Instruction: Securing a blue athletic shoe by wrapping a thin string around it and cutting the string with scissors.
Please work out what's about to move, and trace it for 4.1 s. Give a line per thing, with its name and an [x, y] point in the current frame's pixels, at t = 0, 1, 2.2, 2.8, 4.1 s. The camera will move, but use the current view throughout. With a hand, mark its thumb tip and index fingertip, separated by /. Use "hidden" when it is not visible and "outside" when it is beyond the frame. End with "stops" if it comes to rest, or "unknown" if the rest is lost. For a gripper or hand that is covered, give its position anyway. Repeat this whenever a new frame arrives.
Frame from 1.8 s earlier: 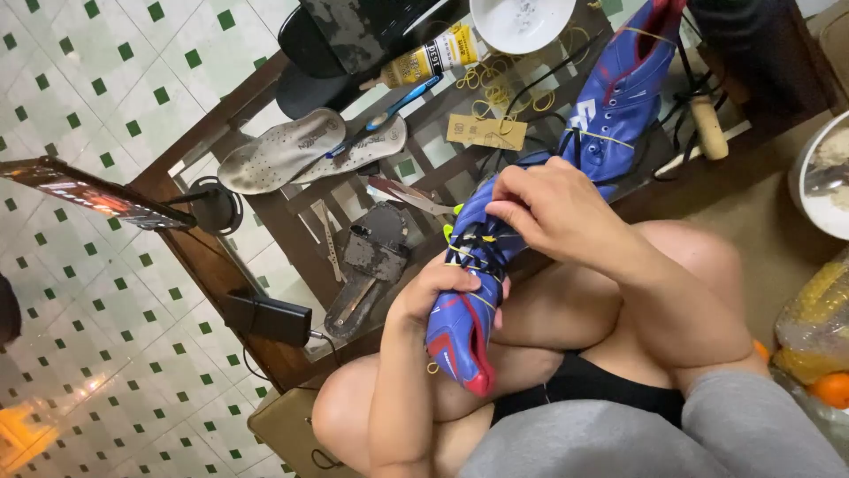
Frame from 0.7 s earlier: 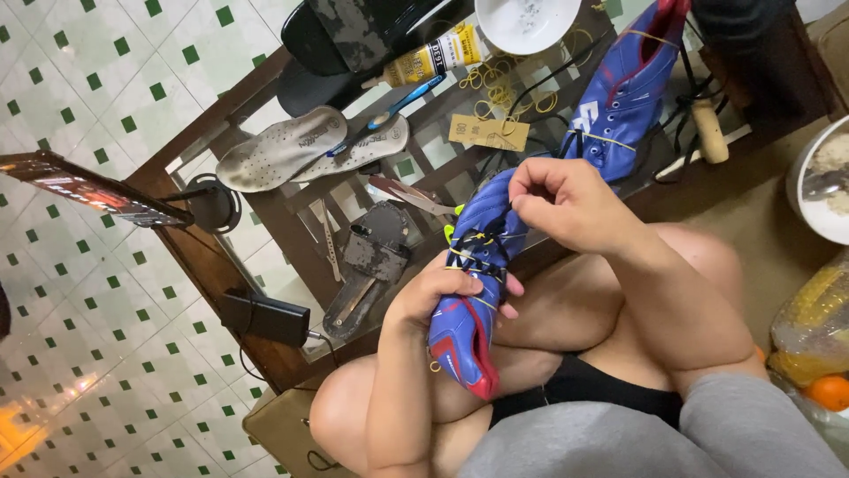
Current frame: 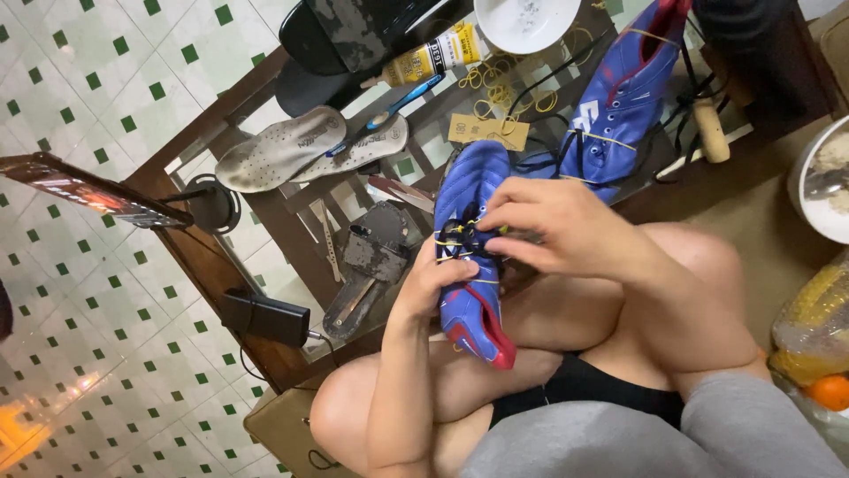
blue athletic shoe with red lining: [470, 252] [481, 231] [465, 222] [464, 219] [471, 233]
black shoelace: [467, 238] [485, 229] [458, 213] [461, 217] [467, 230]
left hand: [484, 275]/[488, 236] [476, 240]/[458, 220] [442, 214]/[450, 222] [444, 214]/[450, 223] [456, 226]/[456, 230]
right hand: [489, 241]/[485, 232] [536, 230]/[551, 249] [460, 210]/[466, 213] [477, 219]/[474, 225] [471, 220]/[481, 213]

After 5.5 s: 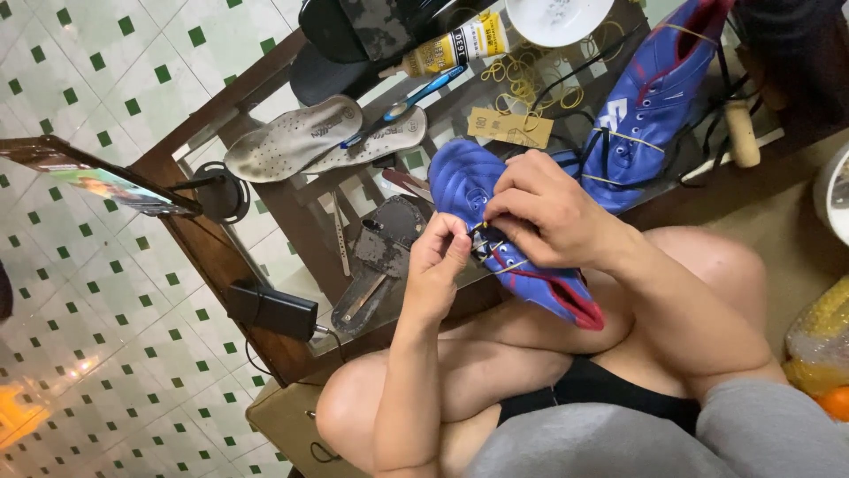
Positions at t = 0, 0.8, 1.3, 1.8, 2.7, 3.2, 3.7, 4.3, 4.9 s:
blue athletic shoe with red lining: [496, 236] [490, 223] [496, 224] [490, 220] [489, 215] [484, 217] [479, 216] [472, 214] [478, 228]
black shoelace: [483, 239] [484, 236] [488, 233] [486, 226] [485, 223] [480, 224] [476, 222] [482, 219] [471, 234]
left hand: [469, 236]/[466, 251] [472, 228]/[468, 244] [471, 224]/[468, 240] [477, 223]/[472, 233] [468, 220]/[464, 233] [468, 217]/[462, 231] [453, 216]/[450, 230] [442, 212]/[439, 225] [448, 224]/[443, 238]
right hand: [487, 216]/[493, 216] [489, 213]/[497, 218] [506, 216]/[517, 222] [498, 216]/[497, 213] [491, 212]/[493, 212] [494, 213]/[485, 204] [500, 202]/[497, 195] [531, 267]/[564, 299] [478, 202]/[472, 208]

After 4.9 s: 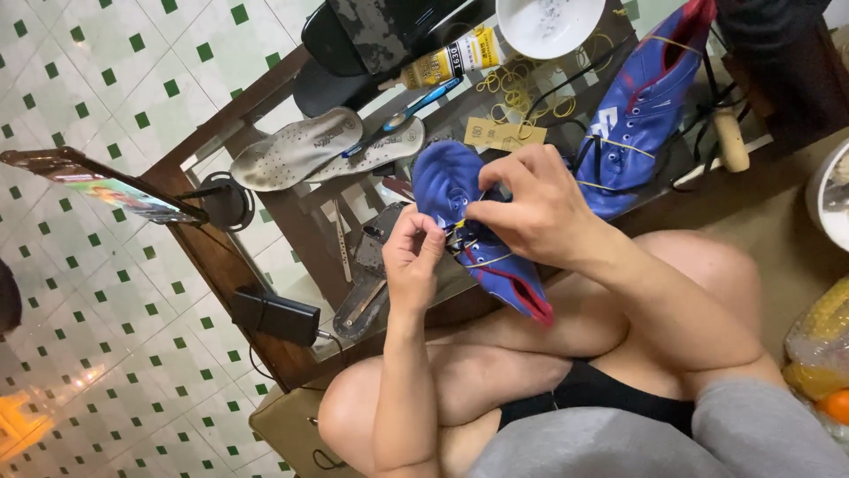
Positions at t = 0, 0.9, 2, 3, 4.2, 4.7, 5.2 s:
blue athletic shoe with red lining: [474, 228] [485, 238] [465, 245] [470, 249] [451, 250] [453, 249] [440, 236]
black shoelace: [466, 234] [490, 229] [474, 246] [468, 240] [454, 247] [453, 246] [448, 235]
left hand: [444, 225]/[439, 239] [448, 219]/[447, 232] [448, 224]/[443, 206] [453, 227]/[452, 207] [421, 222]/[420, 208] [418, 220]/[413, 206] [408, 230]/[398, 224]
right hand: [471, 202]/[466, 208] [537, 213]/[515, 207] [518, 171]/[523, 114] [454, 214]/[480, 215] [495, 211]/[486, 208] [484, 227]/[485, 229] [487, 225]/[494, 228]

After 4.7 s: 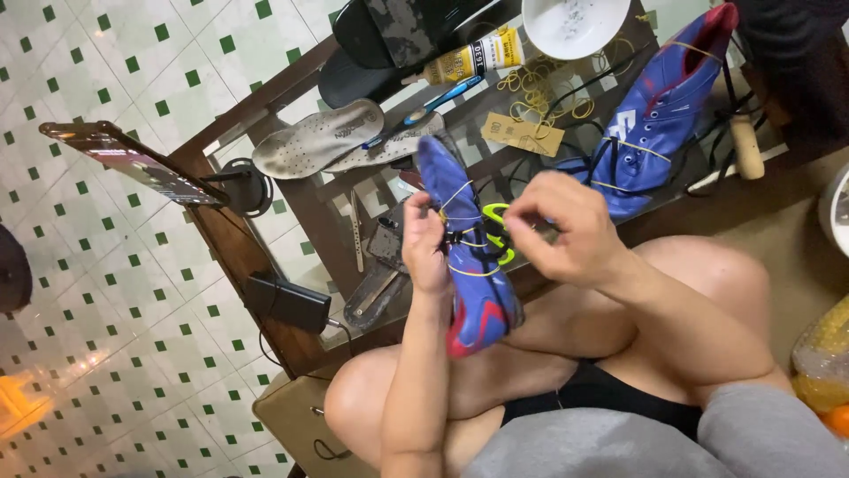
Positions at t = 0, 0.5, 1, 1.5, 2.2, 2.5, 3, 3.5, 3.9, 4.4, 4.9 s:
blue athletic shoe with red lining: [467, 244] [456, 229] [484, 222] [461, 226] [471, 221] [468, 223] [480, 226] [467, 221] [457, 217] [451, 215] [458, 217]
black shoelace: [470, 240] [466, 228] [489, 222] [471, 226] [479, 212] [485, 214] [501, 222] [494, 218] [486, 218] [479, 226] [478, 215]
left hand: [434, 214]/[429, 200] [425, 222]/[415, 216] [488, 230]/[431, 198] [447, 226]/[444, 231] [476, 225]/[441, 201] [478, 209]/[450, 197] [503, 217]/[474, 201] [482, 204]/[455, 198] [471, 195]/[447, 191] [461, 196]/[436, 187] [469, 203]/[443, 191]
right hand: [504, 220]/[504, 223] [508, 219]/[514, 222] [506, 208]/[508, 213] [494, 226]/[505, 224] [496, 207]/[499, 210] [499, 213]/[500, 217] [517, 208]/[525, 227] [515, 222]/[511, 235] [518, 254]/[520, 261] [512, 272]/[510, 265] [481, 221]/[495, 223]

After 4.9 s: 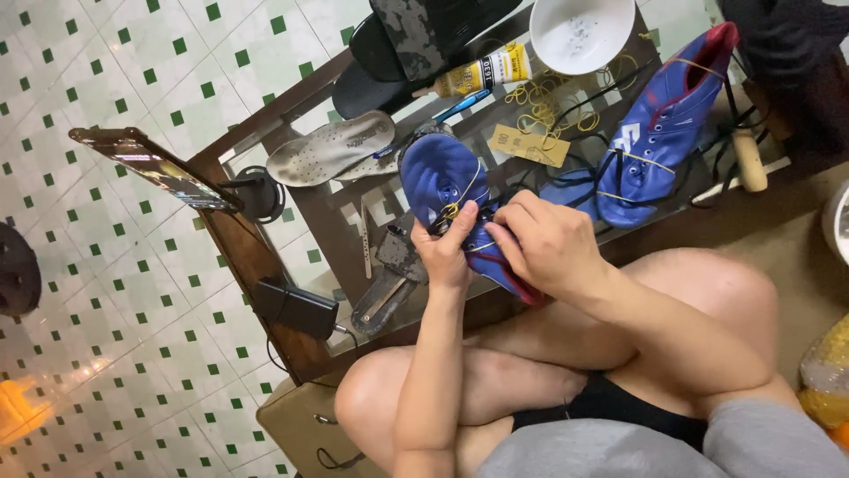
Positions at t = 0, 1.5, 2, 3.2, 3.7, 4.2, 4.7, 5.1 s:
blue athletic shoe with red lining: [464, 219] [435, 236] [450, 233] [437, 227] [438, 226] [453, 234] [421, 220] [435, 237]
black shoelace: [484, 216] [451, 256] [475, 246] [471, 237] [479, 240] [481, 231] [512, 272] [478, 261]
left hand: [475, 205]/[450, 193] [392, 207]/[433, 205] [442, 218]/[434, 201] [438, 206]/[420, 196] [438, 205]/[415, 194] [467, 222]/[434, 204] [411, 202]/[402, 191] [422, 210]/[431, 195]
right hand: [488, 222]/[501, 224] [611, 121]/[613, 100] [489, 241]/[492, 243] [516, 276]/[514, 289] [530, 315]/[540, 318] [494, 240]/[504, 250] [625, 425]/[637, 411] [599, 178]/[605, 182]

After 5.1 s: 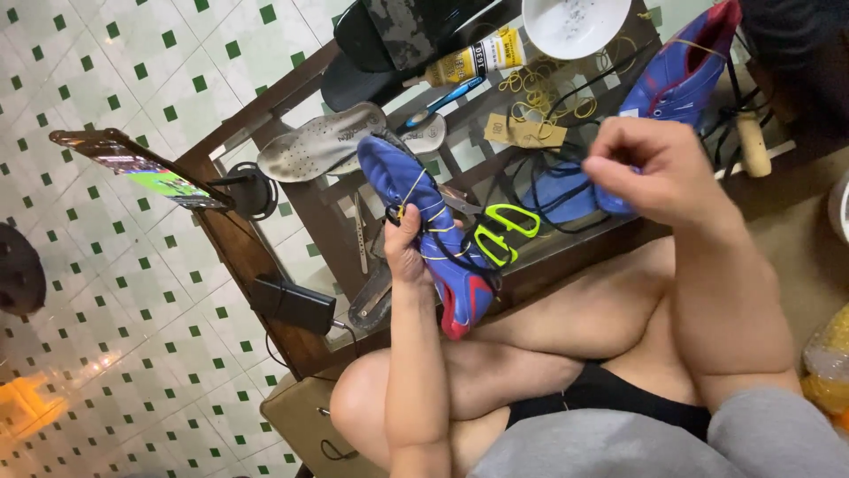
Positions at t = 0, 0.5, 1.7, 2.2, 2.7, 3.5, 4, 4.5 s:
blue athletic shoe with red lining: [427, 234] [427, 232] [406, 227] [421, 227] [397, 224] [391, 223] [379, 227] [379, 218]
black shoelace: [471, 259] [459, 251] [455, 240] [460, 217] [486, 276] [471, 255] [517, 194] [465, 270]
left hand: [413, 208]/[422, 191] [409, 207]/[414, 198] [387, 200]/[389, 193] [413, 208]/[395, 195] [374, 203]/[381, 192] [374, 202]/[365, 195] [350, 205]/[370, 198] [347, 199]/[371, 195]
right hand: [593, 170]/[598, 174] [491, 272]/[499, 268] [518, 316]/[529, 314] [482, 251]/[489, 257] [619, 366]/[633, 382] [531, 308]/[559, 298] [545, 155]/[554, 159] [476, 283]/[494, 280]

